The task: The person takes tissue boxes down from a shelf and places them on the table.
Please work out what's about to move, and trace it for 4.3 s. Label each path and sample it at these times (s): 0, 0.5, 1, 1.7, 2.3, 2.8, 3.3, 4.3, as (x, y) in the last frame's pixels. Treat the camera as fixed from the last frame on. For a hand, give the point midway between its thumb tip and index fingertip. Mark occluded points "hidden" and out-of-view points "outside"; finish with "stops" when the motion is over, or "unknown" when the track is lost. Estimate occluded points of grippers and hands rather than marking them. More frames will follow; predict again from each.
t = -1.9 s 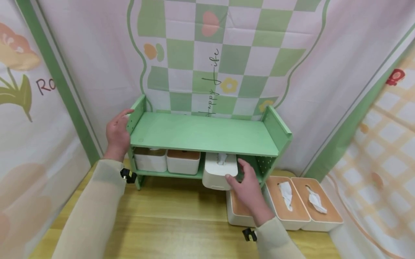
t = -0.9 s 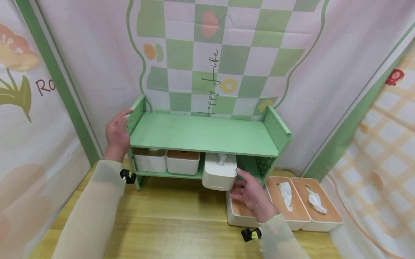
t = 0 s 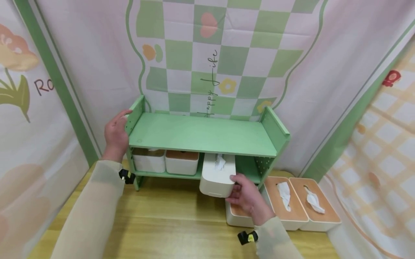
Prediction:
all-white tissue box: (217, 174) (217, 175) (218, 177) (218, 182) (215, 196) (201, 210) (190, 218) (192, 221)
right hand: (238, 176) (238, 176) (239, 174) (242, 179) (239, 197) (226, 209) (215, 216) (216, 223)

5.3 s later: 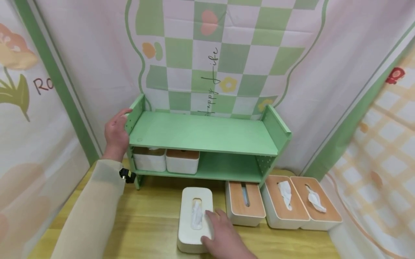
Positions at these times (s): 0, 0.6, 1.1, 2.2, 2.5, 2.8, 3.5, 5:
all-white tissue box: (195, 219) (196, 216) (203, 208) (213, 201) stops
right hand: (212, 224) (203, 240) (211, 227) (223, 218) (223, 217) (221, 214) (303, 167) (291, 121)

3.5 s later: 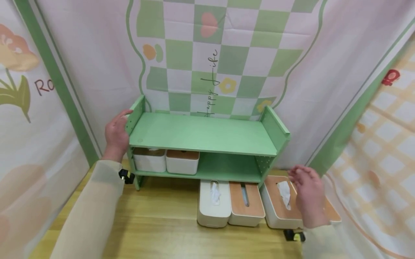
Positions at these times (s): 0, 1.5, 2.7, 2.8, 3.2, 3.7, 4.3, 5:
left hand: (136, 113) (136, 112) (136, 128) (149, 143) (181, 169) (189, 168) (192, 169) (195, 172)
right hand: (302, 167) (290, 122) stops

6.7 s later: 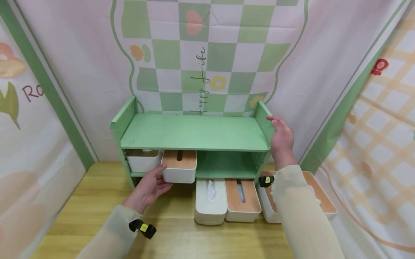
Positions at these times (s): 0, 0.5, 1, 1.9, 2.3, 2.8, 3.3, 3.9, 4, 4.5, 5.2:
white tissue box with slotted wooden lid: (179, 165) (178, 167) (179, 169) (177, 174) (176, 177) (173, 182) (167, 194) (167, 206) (167, 208) (164, 211) (161, 214)
left hand: (174, 168) (173, 168) (174, 167) (174, 175) (172, 180) (168, 189) (163, 202) (162, 214) (162, 216) (159, 220) (156, 225)

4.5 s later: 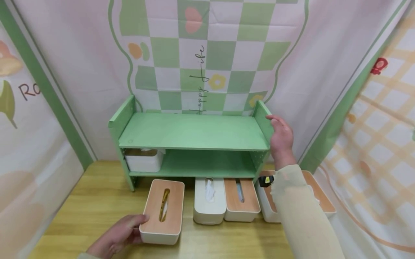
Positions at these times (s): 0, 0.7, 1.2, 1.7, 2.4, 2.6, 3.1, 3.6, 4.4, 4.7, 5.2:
white tissue box with slotted wooden lid: (163, 211) (160, 214) (157, 215) (159, 213) (169, 204) (171, 203) (176, 201) (179, 199) stops
left hand: (158, 220) (155, 225) (152, 221) (161, 230) (171, 217) (173, 216) (177, 210) (180, 206) (182, 204) (182, 204) (177, 181)

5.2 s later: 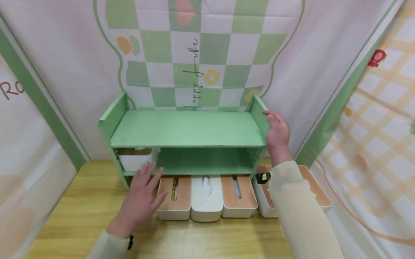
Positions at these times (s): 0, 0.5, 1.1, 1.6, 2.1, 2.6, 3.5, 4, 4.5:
white tissue box with bamboo lid and loose tissue: (138, 158) (140, 159) (139, 159) (141, 161) (141, 163) (141, 163) (140, 166) stops
left hand: (173, 181) (160, 160) (159, 159) (160, 166) (161, 166) (159, 168) (154, 172) (130, 166) (132, 168)

